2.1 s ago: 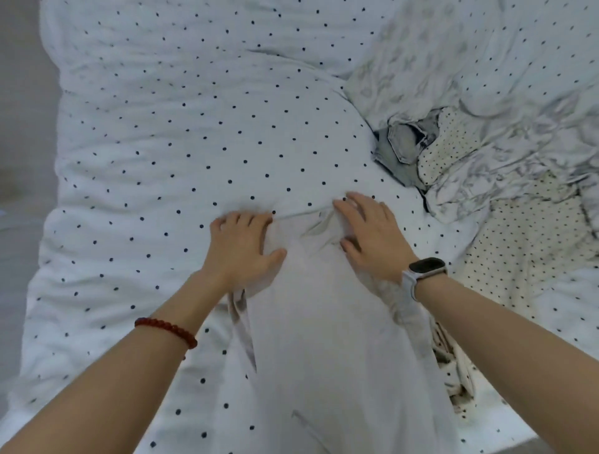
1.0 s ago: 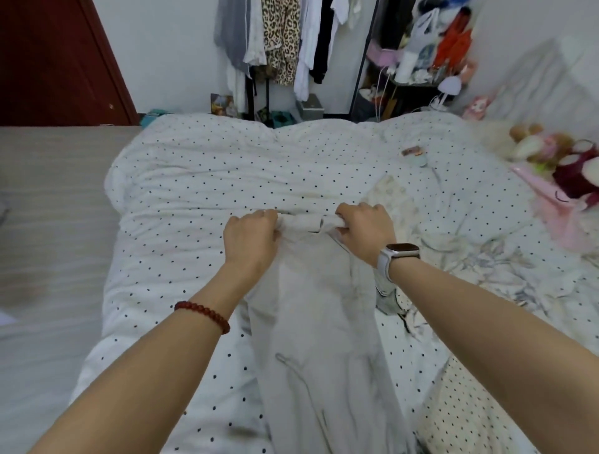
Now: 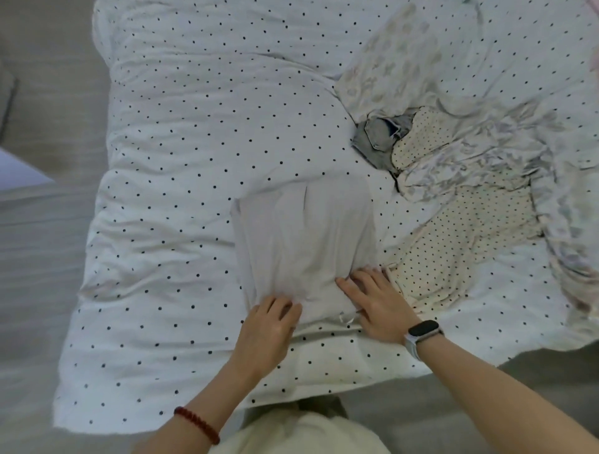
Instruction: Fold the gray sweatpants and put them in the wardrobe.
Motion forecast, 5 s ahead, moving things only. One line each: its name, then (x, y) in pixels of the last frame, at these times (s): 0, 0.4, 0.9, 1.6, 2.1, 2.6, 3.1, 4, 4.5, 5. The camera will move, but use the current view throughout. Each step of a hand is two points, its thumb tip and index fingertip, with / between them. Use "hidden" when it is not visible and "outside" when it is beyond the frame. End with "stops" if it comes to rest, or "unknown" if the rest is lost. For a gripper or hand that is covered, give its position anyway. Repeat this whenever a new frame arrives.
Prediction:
light gray sweatpants: (307, 248) (309, 261) (308, 268) (310, 263) (310, 258) (311, 262) (305, 256) outside hidden hidden
left hand: (289, 330)/(297, 313) (294, 205)/(288, 193) (259, 198)/(254, 200) (267, 189)/(268, 201) (242, 180)/(238, 182) (252, 193)/(249, 194) (277, 226)/(231, 223) unknown
right hand: (360, 311)/(341, 280) (323, 209)/(319, 189) (340, 214)/(352, 193) (343, 175)/(348, 171) (367, 169)/(370, 161) (342, 178)/(345, 163) (338, 224)/(354, 216) unknown

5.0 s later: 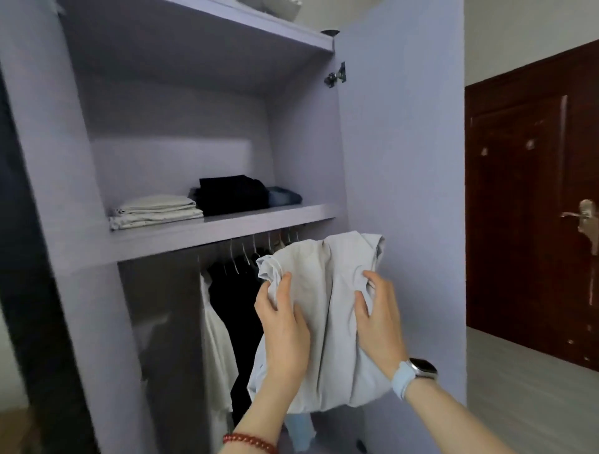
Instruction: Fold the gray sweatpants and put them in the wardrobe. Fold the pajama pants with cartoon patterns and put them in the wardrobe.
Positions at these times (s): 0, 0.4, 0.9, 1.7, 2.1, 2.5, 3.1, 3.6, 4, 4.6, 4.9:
light gray sweatpants: (325, 320) (269, 203) (183, 156) (165, 192) (170, 191) (170, 191) hidden hidden hidden hidden hidden
left hand: (291, 306)/(288, 270) (242, 193)/(240, 167) (165, 135)/(155, 117) (145, 164)/(135, 161) (158, 174)/(153, 158) (187, 210)/(169, 189) outside unknown
right hand: (356, 290)/(359, 269) (290, 184)/(292, 170) (204, 138)/(205, 127) (175, 169)/(173, 166) (178, 182)/(173, 173) (216, 196)/(208, 191) outside unknown

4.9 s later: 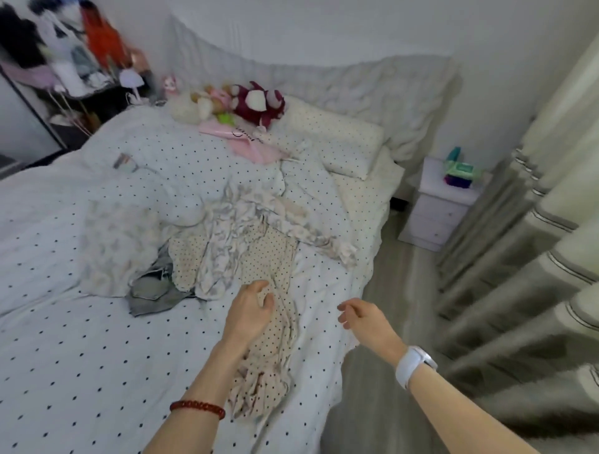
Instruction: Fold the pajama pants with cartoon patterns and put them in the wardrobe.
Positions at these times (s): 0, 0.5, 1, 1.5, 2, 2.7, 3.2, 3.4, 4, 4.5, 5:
cartoon-patterned pajama pants: (239, 220) (239, 220) (246, 219) (268, 251) (333, 286) (511, 215) (559, 202) (575, 202) (511, 188) (459, 207) (474, 213)
left hand: (270, 292)/(267, 279) (261, 223)/(252, 218) (237, 219)/(237, 217) (267, 251)/(264, 250) (340, 297)/(336, 293) (504, 181)/(499, 171) (534, 146)/(523, 127) (573, 128)/(548, 109) (519, 80)/(495, 82) (436, 94)/(423, 108) (406, 137)/(407, 152)
right hand: (350, 306)/(337, 309) (292, 203)/(289, 201) (248, 199)/(249, 196) (275, 235)/(271, 232) (354, 258)/(339, 259) (562, 159)/(550, 146) (573, 89)/(588, 87) (576, 86)/(561, 94) (497, 208)/(482, 157) (484, 145)/(477, 146) (500, 108)/(515, 120)

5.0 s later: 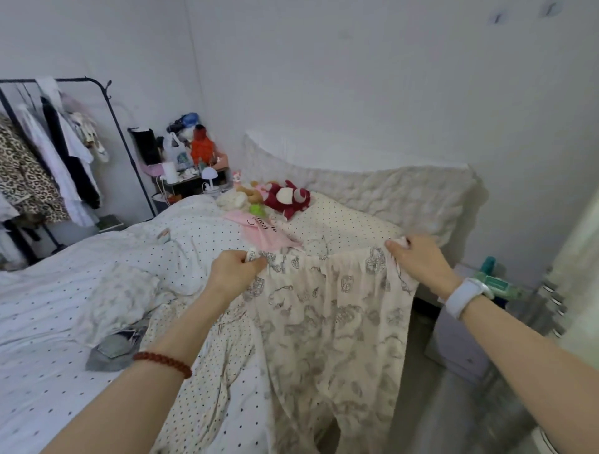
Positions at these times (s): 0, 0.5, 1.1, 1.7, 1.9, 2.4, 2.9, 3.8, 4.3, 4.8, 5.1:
cartoon-patterned pajama pants: (329, 346) (358, 366) (332, 360) outside outside hidden hidden hidden hidden outside outside
left hand: (265, 256)/(245, 271) (352, 278)/(351, 288) (307, 282)/(323, 277) outside outside unknown
right hand: (384, 238)/(400, 252) (370, 279)/(357, 267) (340, 253)/(333, 242) outside/(46, 435) outside unknown

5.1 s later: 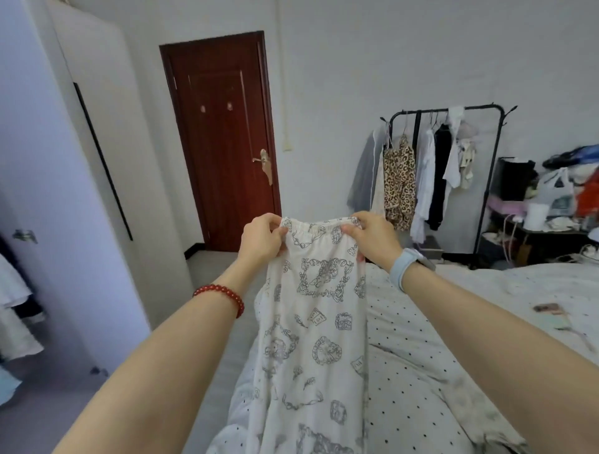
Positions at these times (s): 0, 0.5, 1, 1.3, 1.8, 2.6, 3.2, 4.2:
cartoon-patterned pajama pants: (314, 346) outside outside outside outside outside outside outside
left hand: (283, 225)/(285, 224) (282, 330)/(284, 328) outside outside outside outside outside outside
right hand: (341, 223)/(345, 220) (335, 330)/(339, 326) outside outside outside outside outside outside

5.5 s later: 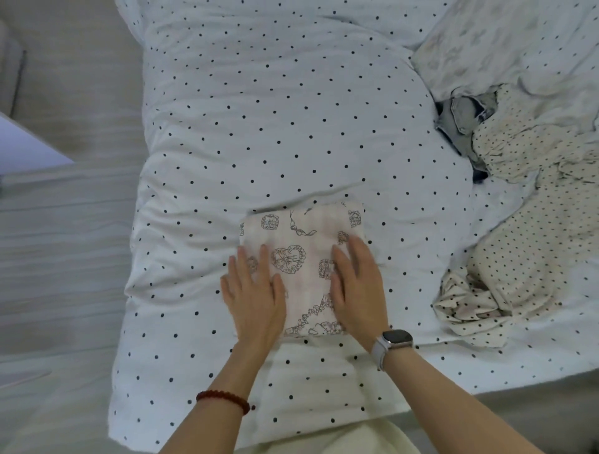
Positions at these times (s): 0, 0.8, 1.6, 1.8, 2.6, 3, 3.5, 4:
cartoon-patterned pajama pants: (302, 270) (249, 257) hidden hidden hidden hidden hidden hidden
left hand: (275, 273)/(260, 247) (177, 246)/(145, 232) unknown
right hand: (335, 269)/(336, 245) (290, 225)/(297, 188) unknown

